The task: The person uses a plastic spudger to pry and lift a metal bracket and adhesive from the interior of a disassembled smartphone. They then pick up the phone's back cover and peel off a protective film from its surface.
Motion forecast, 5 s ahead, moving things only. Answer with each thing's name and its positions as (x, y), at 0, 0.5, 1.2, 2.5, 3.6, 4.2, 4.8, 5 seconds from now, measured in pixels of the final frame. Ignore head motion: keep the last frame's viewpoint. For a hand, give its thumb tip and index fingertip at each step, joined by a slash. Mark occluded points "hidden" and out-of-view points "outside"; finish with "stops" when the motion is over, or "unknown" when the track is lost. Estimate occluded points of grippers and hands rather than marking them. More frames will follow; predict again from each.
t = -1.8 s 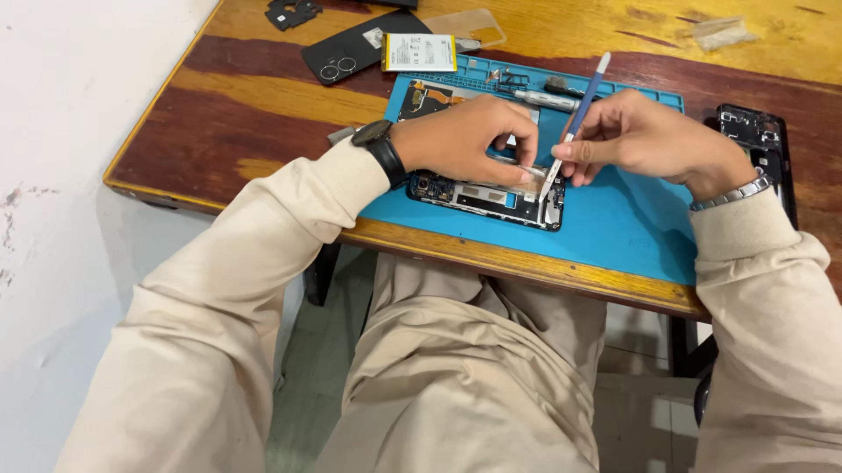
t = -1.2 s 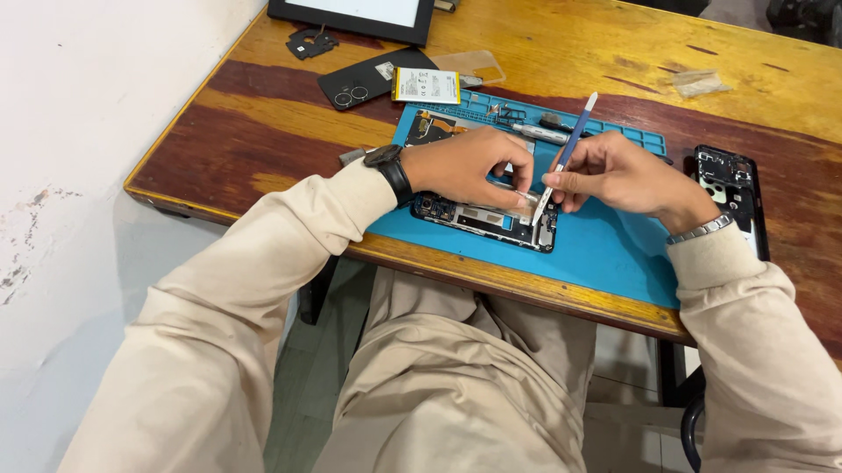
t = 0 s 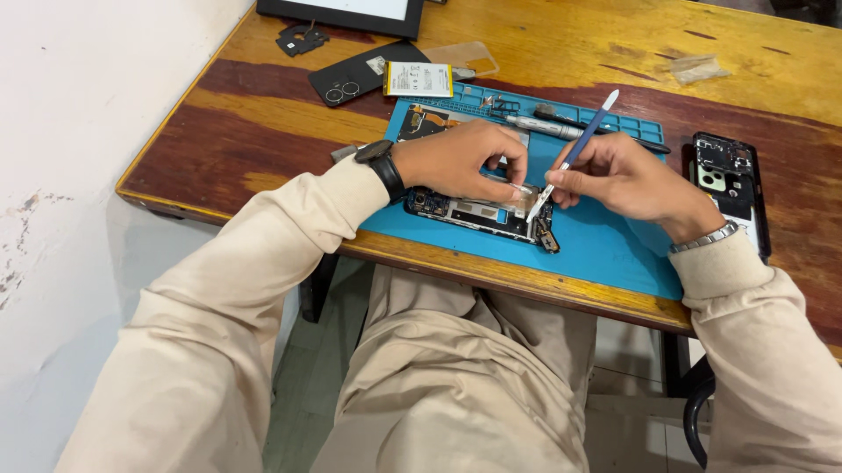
right hand: (557, 178)/(549, 184) (554, 177)/(546, 182) (552, 181)/(544, 184) (544, 182)/(538, 190) (540, 185)/(535, 194) (542, 184)/(535, 189) (542, 182)/(542, 196) (543, 184)/(538, 196)

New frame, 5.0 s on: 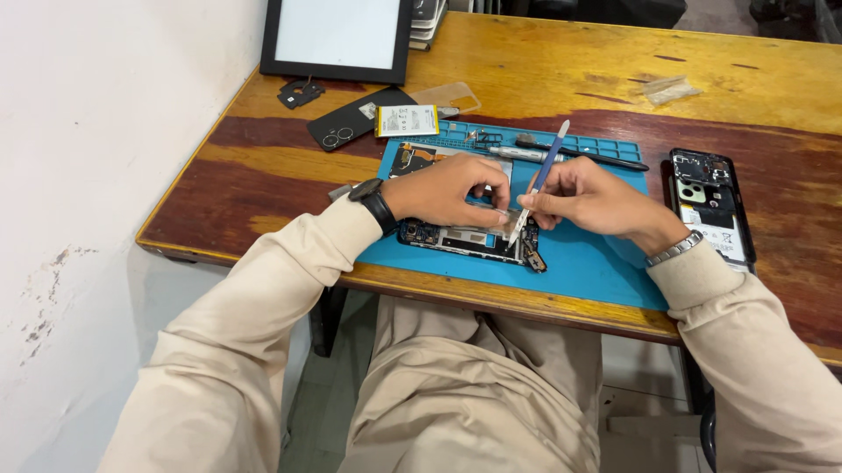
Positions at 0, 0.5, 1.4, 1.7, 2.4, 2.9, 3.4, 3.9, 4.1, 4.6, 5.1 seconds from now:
right hand: (526, 202)/(524, 213) (526, 200)/(525, 211) (519, 209)/(518, 215) (518, 209)/(518, 217) (535, 192)/(523, 192) (516, 198)/(520, 205) (507, 197)/(513, 205) (506, 203)/(510, 209) (511, 190)/(514, 199) (507, 201)/(512, 207) (507, 201)/(512, 210)

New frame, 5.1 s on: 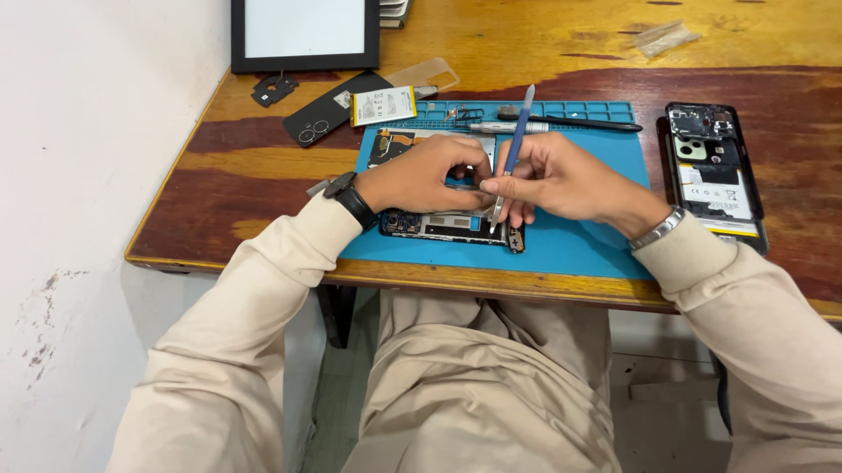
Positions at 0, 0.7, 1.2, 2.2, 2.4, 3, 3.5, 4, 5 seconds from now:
blue-handled pry tool: (512, 158) (510, 160) (532, 152) (526, 175) (522, 174) (532, 188) (526, 194) (529, 182) (521, 168)
small circuit board: (516, 238) (513, 239) (514, 235) (505, 203) (507, 206) (519, 220) (518, 221) (514, 218) (515, 215)
right hand: (489, 184)/(495, 194) (491, 186)/(489, 191) (513, 216)/(526, 189) (527, 201)/(515, 196) (520, 207)/(503, 182) (534, 233)/(527, 218) (536, 227)/(516, 213) (513, 229)/(551, 207) (521, 200)/(516, 193)

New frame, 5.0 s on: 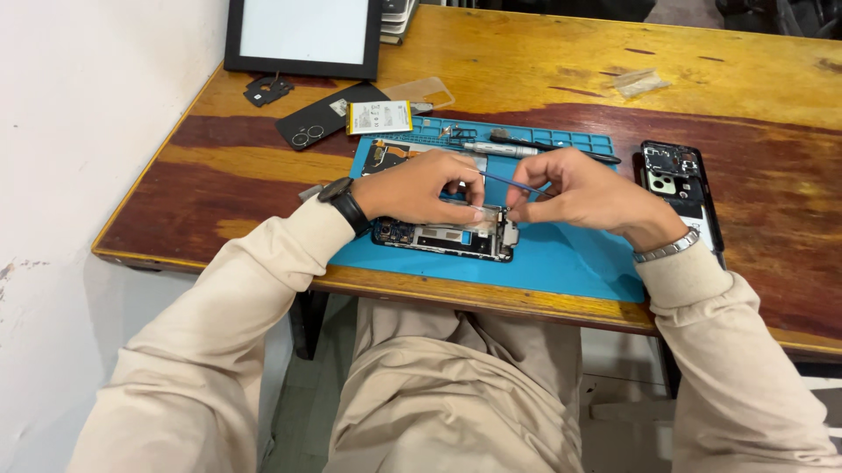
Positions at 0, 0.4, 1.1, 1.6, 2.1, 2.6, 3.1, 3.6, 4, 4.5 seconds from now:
blue-handled pry tool: (520, 185) (515, 194) (519, 193) (533, 160) (495, 204) (538, 143) (538, 169) stops
opened smartphone chassis: (442, 233) (445, 232) (444, 232) (445, 231) (442, 226) (432, 199) (429, 204) (429, 207) stops
small circuit board: (509, 230) (506, 233) (515, 227) (548, 204) (547, 205) (545, 207) (545, 207) hidden hidden hidden
left hand: (479, 223)/(470, 212) (482, 221)/(473, 209) (480, 219)/(473, 209) (483, 224)/(471, 203) (476, 222)/(467, 194) (456, 187)/(452, 168) (461, 190)/(466, 170) (461, 194)/(465, 169) stops
right hand: (517, 216)/(513, 209) (515, 225)/(506, 219) (523, 212)/(508, 207) (536, 180)/(544, 165) (492, 260)/(493, 196) (543, 165)/(516, 186) (507, 179)/(506, 186) (503, 185)/(503, 193) (501, 188)/(503, 198) (508, 181)/(508, 190)

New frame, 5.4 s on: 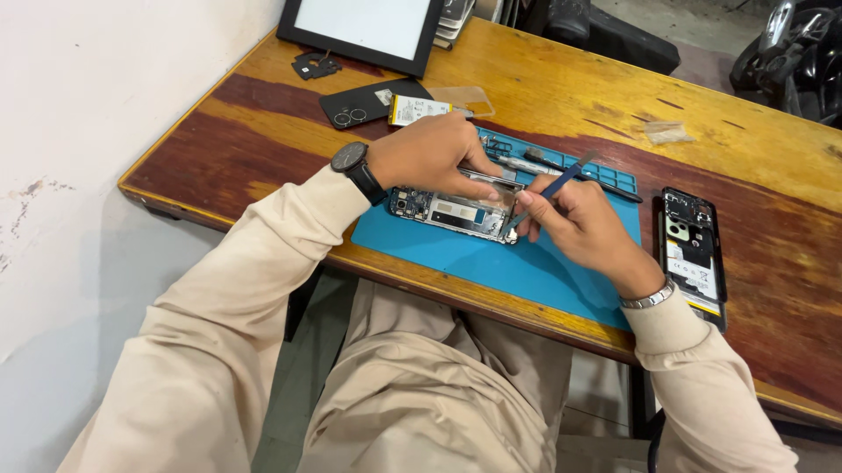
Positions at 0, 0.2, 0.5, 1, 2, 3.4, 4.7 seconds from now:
blue-handled pry tool: (551, 191) (552, 189) (550, 193) (551, 192) (548, 191) (533, 194) (527, 192)
right hand: (523, 197)/(524, 209) (524, 197)/(523, 209) (521, 199)/(522, 213) (524, 196)/(524, 209) (522, 198)/(521, 208) (508, 198)/(511, 210) (505, 198)/(502, 216)

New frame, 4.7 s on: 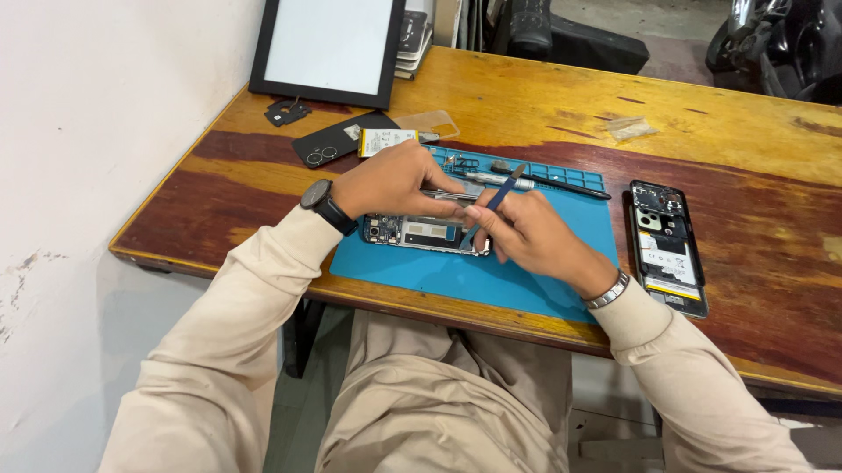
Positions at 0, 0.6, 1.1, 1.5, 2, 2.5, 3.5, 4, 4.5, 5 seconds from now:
blue-handled pry tool: (493, 202) (493, 204) (495, 203) (494, 206) (493, 205) (499, 200) (508, 196) stops
right hand: (472, 211)/(474, 228) (472, 212)/(474, 222) (471, 214)/(475, 222) (468, 219)/(470, 227) (472, 212)/(474, 218) (474, 208)/(476, 215) (484, 205)/(488, 215) stops

